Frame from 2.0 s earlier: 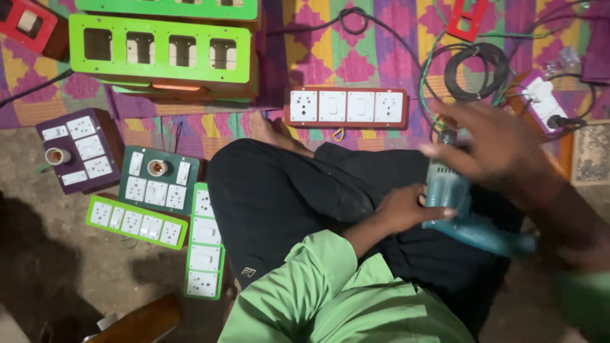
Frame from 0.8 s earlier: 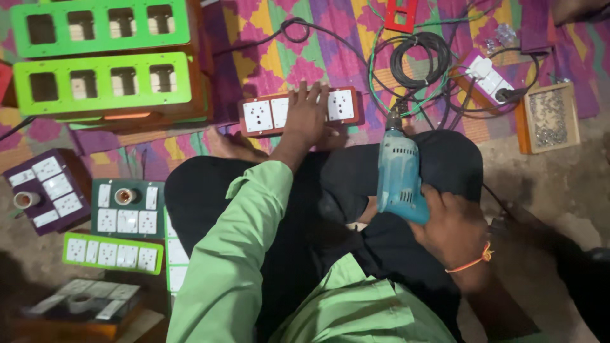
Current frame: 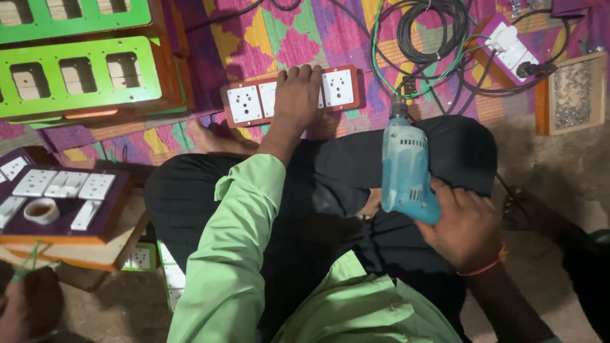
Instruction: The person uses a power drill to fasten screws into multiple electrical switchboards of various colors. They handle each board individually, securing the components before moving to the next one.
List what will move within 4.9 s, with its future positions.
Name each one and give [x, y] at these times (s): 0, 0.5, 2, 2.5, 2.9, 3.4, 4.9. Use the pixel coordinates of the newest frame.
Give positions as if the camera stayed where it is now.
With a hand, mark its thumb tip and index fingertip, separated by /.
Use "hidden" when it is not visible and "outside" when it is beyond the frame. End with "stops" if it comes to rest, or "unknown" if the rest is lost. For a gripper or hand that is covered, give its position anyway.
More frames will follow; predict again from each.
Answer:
teal power drill: [406, 168] [405, 161] [371, 129] [369, 128] [366, 123] [353, 115] [352, 118]
red-brown switchboard with white sockets: [291, 96] [280, 101] [258, 105] [256, 105] [251, 105] [243, 108] [247, 109]
left hand: [324, 108]/[316, 69] [318, 108]/[309, 70] [298, 92]/[296, 71] [298, 87]/[296, 70] [295, 87]/[294, 72] [291, 87]/[289, 73] [295, 90]/[294, 74]
right hand: [414, 215]/[432, 180] [408, 203]/[422, 183] [381, 166]/[391, 159] [378, 165]/[387, 154] [377, 161]/[391, 164] [363, 153]/[373, 149] [365, 153]/[377, 156]

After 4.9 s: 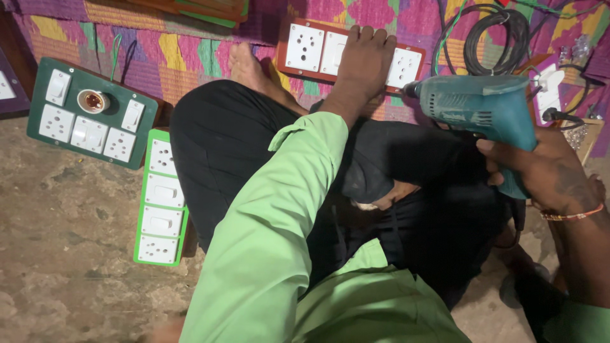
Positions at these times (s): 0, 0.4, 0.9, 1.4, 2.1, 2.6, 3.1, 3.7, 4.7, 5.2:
teal power drill: [478, 107] [477, 106] [478, 90] [477, 83] [472, 88] [465, 95] [506, 84] [511, 56] [506, 58] [504, 59]
left hand: [383, 57]/[388, 38] [383, 57]/[387, 37] [385, 54]/[389, 35] [384, 57]/[388, 37] [383, 65]/[389, 43] [386, 65]/[391, 45] [388, 65]/[394, 44] [387, 77]/[403, 43] stops
right hand: [482, 147]/[488, 154] [479, 145]/[488, 154] [480, 130]/[498, 145] [484, 124]/[514, 141] [476, 127]/[504, 140] [467, 140]/[499, 151] [504, 128]/[516, 140] [512, 89]/[515, 97] [509, 92]/[509, 98] [500, 90]/[506, 99]

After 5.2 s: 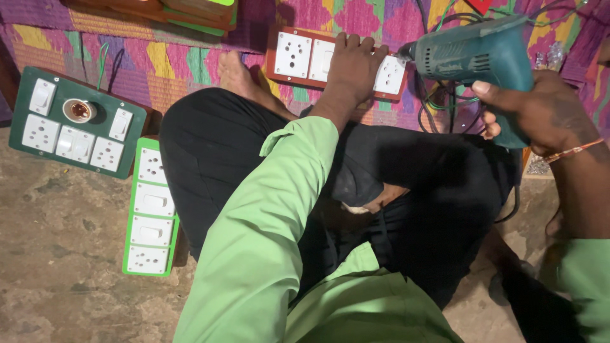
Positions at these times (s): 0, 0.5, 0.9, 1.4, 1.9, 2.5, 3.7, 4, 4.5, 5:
teal power drill: [478, 57] [478, 47] [466, 52] [550, 77] [498, 60] [415, 40] [401, 42] [402, 33] [390, 22] [384, 20]
red-brown switchboard with white sockets: [338, 65] [339, 63] [342, 66] [355, 75] [378, 88] [370, 84] stops
left hand: [369, 75]/[383, 44] [375, 65]/[388, 42] [373, 84]/[388, 48] [381, 94]/[402, 58] [358, 50]/[349, 27] [314, 63]/[303, 44] [313, 58]/[304, 40] [313, 56]/[304, 41] [315, 63]/[302, 41] [315, 63]/[303, 41]
right hand: [476, 87]/[483, 96] [476, 89]/[508, 101] [468, 98]/[492, 102] [545, 117]/[533, 112] [504, 111]/[498, 105] [422, 84]/[432, 95] [406, 84]/[422, 100] [405, 77]/[428, 91] [401, 68]/[436, 75] [398, 65]/[435, 81]

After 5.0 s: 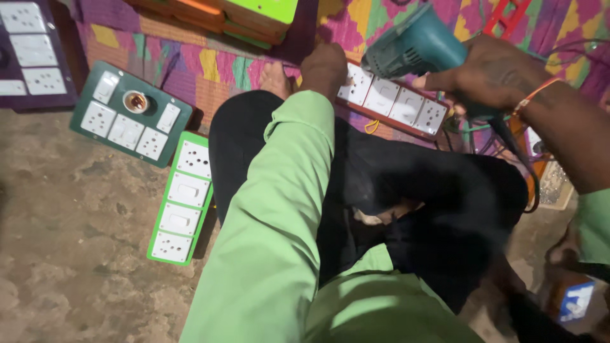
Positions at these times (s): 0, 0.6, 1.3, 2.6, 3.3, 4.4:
teal power drill: [417, 48] [460, 103] [421, 117] [415, 111] [412, 108] [399, 96]
right hand: [426, 85]/[456, 101] [463, 142]/[458, 146] [432, 150]/[434, 154] [424, 144]/[429, 150] [414, 139]/[426, 146] [403, 134]/[432, 143]

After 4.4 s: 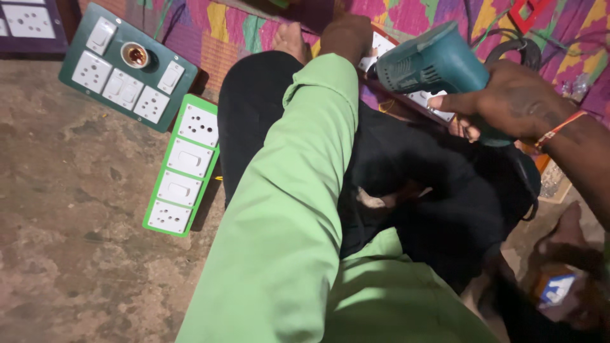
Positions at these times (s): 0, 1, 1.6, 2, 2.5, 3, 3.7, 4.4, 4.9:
teal power drill: [434, 65] [445, 87] [445, 78] [445, 89] [573, 146] [562, 189] [536, 182] [535, 183] [547, 196]
red-brown switchboard with white sockets: [408, 78] [412, 82] [412, 82] [412, 82] [412, 82] [412, 82] [434, 68] [226, 16] [178, 89]
left hand: [370, 52]/[363, 35] [348, 32]/[341, 22] [349, 21]/[343, 15] [351, 13]/[346, 10] [363, 8]/outside [381, 16]/[370, 0] [442, 83]/[489, 48] [294, 133]/[209, 95] [238, 152]/[175, 129]
right hand: [434, 108]/[463, 119] [442, 127]/[467, 144] [446, 121]/[473, 130] [445, 129]/[465, 136] [573, 193]/[557, 187] [520, 225]/[549, 219] [503, 221]/[531, 214] [506, 222]/[526, 222] [519, 227]/[547, 213]

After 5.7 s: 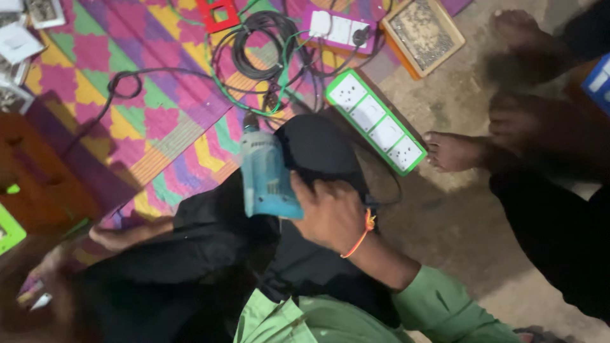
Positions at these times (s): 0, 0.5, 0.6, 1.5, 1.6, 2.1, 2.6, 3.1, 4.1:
teal power drill: [265, 173] [272, 137] [285, 137] [313, 106] [287, 123] [270, 175] [236, 183] [244, 173] [186, 173]
green switchboard with white sockets: [376, 121] [388, 115] [384, 116] [404, 107] [413, 97] [248, 50] [141, 171] [151, 176] [155, 174]
right hand: [287, 215]/[296, 175] [317, 202]/[310, 180] [319, 182]/[309, 161] [346, 161]/[339, 138] [318, 185]/[310, 156] [304, 212]/[302, 175] [253, 221]/[257, 182] [257, 211]/[268, 186] [205, 203]/[211, 184]

